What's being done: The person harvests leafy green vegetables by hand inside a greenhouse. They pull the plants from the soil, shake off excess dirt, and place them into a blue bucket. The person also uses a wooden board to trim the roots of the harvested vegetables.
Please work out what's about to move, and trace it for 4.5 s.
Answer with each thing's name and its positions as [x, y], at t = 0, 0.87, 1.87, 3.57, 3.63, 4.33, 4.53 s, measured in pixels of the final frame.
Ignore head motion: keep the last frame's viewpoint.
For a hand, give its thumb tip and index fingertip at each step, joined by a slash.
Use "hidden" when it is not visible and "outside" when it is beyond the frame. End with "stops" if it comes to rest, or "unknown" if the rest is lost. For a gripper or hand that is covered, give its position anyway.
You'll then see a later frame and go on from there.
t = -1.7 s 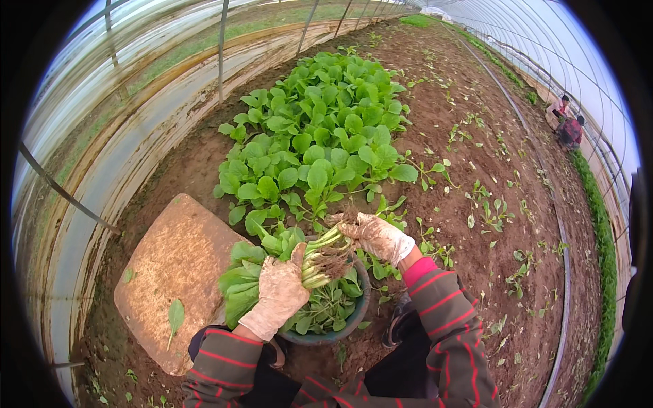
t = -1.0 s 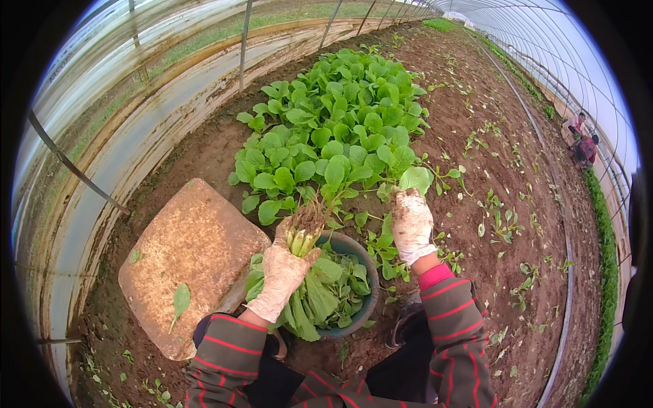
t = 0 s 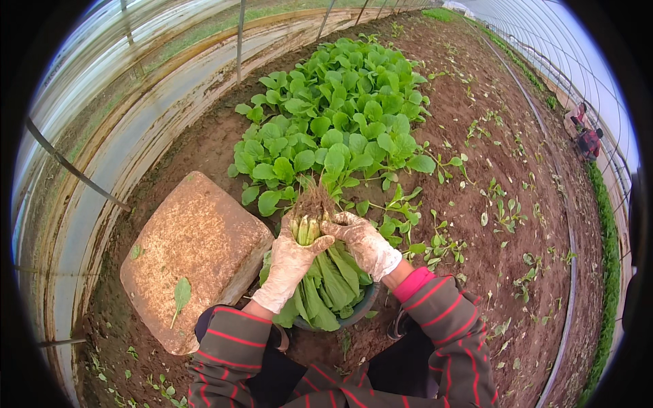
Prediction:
bunch of leafy greens with roots: [314, 260] [281, 246] [242, 234] [313, 270] [320, 270] [313, 270] [307, 269]
leafy plant with pale stems: [336, 165] [336, 165] [342, 169] [366, 219] [364, 213] [380, 183] [382, 194]
left hand: [333, 240]/[307, 211] [280, 224]/[266, 210] [227, 224]/[210, 218] [322, 252]/[311, 229] [331, 250]/[322, 227] [328, 260]/[319, 229] [333, 263]/[322, 233]
right hand: [327, 224]/[323, 220] [353, 209]/[349, 203] [336, 198]/[334, 192] [362, 207]/[354, 198] [360, 220]/[350, 203] [375, 175]/[367, 174] [383, 175]/[371, 177]

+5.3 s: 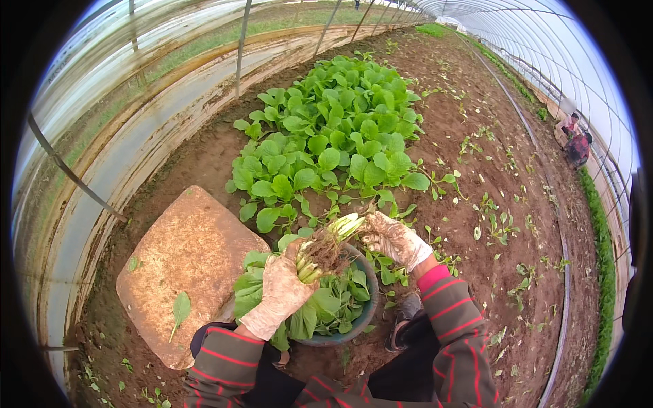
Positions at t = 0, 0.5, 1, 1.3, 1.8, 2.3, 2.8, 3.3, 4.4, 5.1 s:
bunch of leafy greens with roots: [296, 284] [289, 268] [291, 270] [315, 272] [327, 278] [327, 280] [334, 271] [328, 272] [243, 262] [254, 238]
leafy plant with pale stems: [349, 226] [325, 194] [278, 227] [292, 235] hidden hidden hidden hidden hidden hidden
young leafy green plant: hidden hidden hidden hidden hidden hidden hidden hidden [367, 177] [375, 196]
left hand: [317, 279]/[305, 243] [310, 273]/[321, 231] [313, 279]/[320, 233] [336, 282]/[318, 227] [334, 258]/[323, 238] [335, 262]/[322, 235] [337, 257]/[322, 225] [324, 241]/[305, 211] [211, 244]/[190, 232] [246, 233]/[221, 219]
right hand: [376, 219]/[361, 217] [381, 199]/[372, 193] [337, 244]/[328, 240] [348, 250]/[332, 233] [363, 231]/[341, 220] [339, 278]/[326, 248] [343, 264]/[326, 244] [394, 175]/[420, 138] [367, 227]/[367, 221] [368, 213]/[368, 214]

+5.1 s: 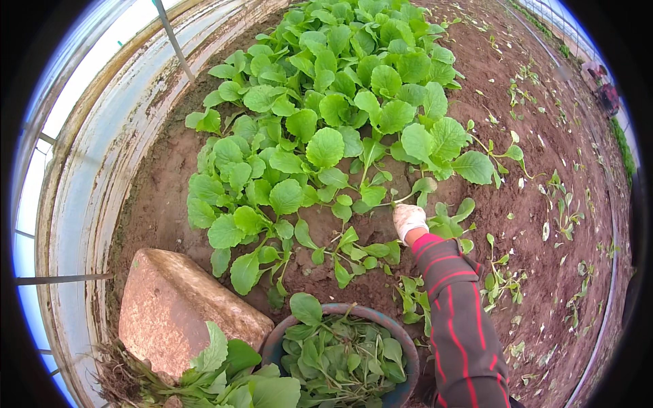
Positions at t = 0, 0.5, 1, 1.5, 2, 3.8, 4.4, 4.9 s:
bunch of leafy greens with roots: [204, 386] outside outside outside outside outside outside outside
young leafy green plant: [410, 196] [423, 309] outside outside outside hidden hidden hidden
handful of thin leafy seedlings: hidden hidden hidden hidden hidden [432, 307] [432, 307] [409, 293]
left hand: [184, 401]/[151, 364] outside outside outside outside outside/[203, 407] outside/[172, 391] outside/[158, 388]
right hand: [400, 214]/[400, 215] [406, 286]/[412, 278] [356, 388]/[355, 363] [404, 385]/[373, 366] [399, 363]/[406, 329] [474, 296]/[473, 290] [423, 284]/[427, 277] [420, 299]/[419, 298]

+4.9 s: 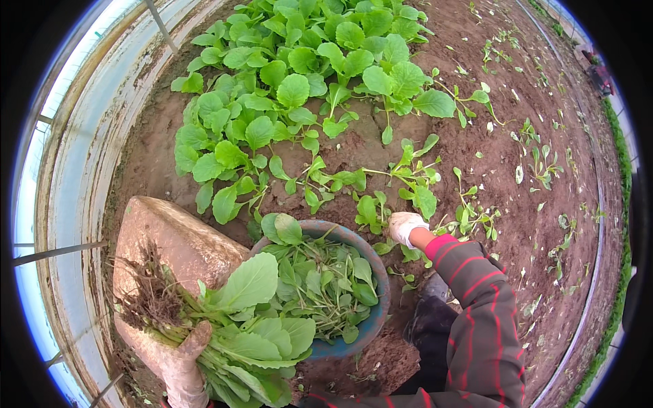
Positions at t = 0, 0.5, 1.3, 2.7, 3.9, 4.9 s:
bunch of leafy greens with roots: [222, 328] [220, 317] [231, 361] [278, 365] [277, 365] [259, 384]
handful of thin leafy seedlings: [375, 212] [379, 180] [379, 188] [319, 229] [275, 379] [414, 231]
left hand: [208, 331]/[138, 282] [213, 316]/[155, 280] [229, 350]/[210, 323] [284, 355]/[271, 317] [280, 352]/[256, 307] [263, 375]/[237, 335]
right hand: [393, 229]/[393, 229] [397, 173]/[391, 161] [383, 165]/[374, 166] [317, 218]/[315, 199] [267, 270]/[237, 257] [395, 179]/[371, 192]

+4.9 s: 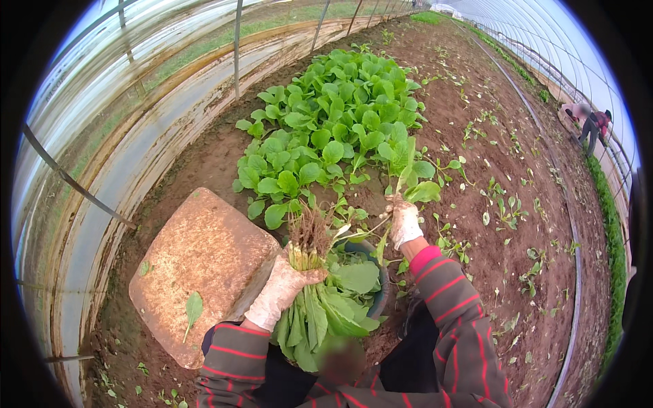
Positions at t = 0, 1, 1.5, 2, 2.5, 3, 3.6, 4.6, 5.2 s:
bunch of leafy greens with roots: [316, 291] [323, 281] [321, 279] [314, 280] [312, 279] [300, 276] [272, 258] [305, 227] [300, 227]
left hand: [325, 275]/[314, 247] [327, 262]/[319, 239] [333, 268]/[322, 233] [324, 267]/[311, 235] [317, 258]/[311, 237] [293, 252]/[285, 232] [256, 233]/[241, 225] [301, 211]/[276, 200] [295, 212]/[276, 203]
right hand: [397, 191]/[385, 198] [342, 225]/[345, 223] [354, 235]/[344, 221] [332, 251]/[320, 239] [317, 248]/[306, 230] [365, 218]/[361, 209] [401, 268]/[421, 255] [441, 243]/[441, 242] [417, 231]/[418, 232]

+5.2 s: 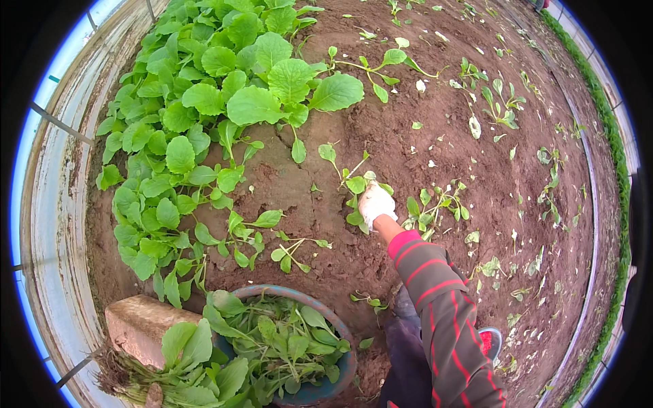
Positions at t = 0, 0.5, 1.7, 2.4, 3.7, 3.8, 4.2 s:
bunch of leafy greens with roots: [179, 375] [187, 385] [177, 389] [174, 385] [176, 402] [183, 407] [179, 407]
small clump of seedlings: [428, 212] [423, 212] [333, 266] hidden hidden hidden hidden
small green seedling: [354, 184] [346, 184] [346, 184] [343, 168] [255, 239] [256, 238] [238, 283]
left hand: [156, 389]/[140, 366] [167, 400]/[146, 374] [153, 399]/[147, 378] [154, 397]/[151, 379] outside/[149, 395] outside/[152, 401] outside/[148, 404]
right hand: [365, 191]/[367, 189] [427, 203]/[438, 196] [333, 276]/[332, 265] [342, 182]/[342, 178] [263, 236]/[265, 236] [264, 245]/[271, 241] [267, 317]/[260, 301]

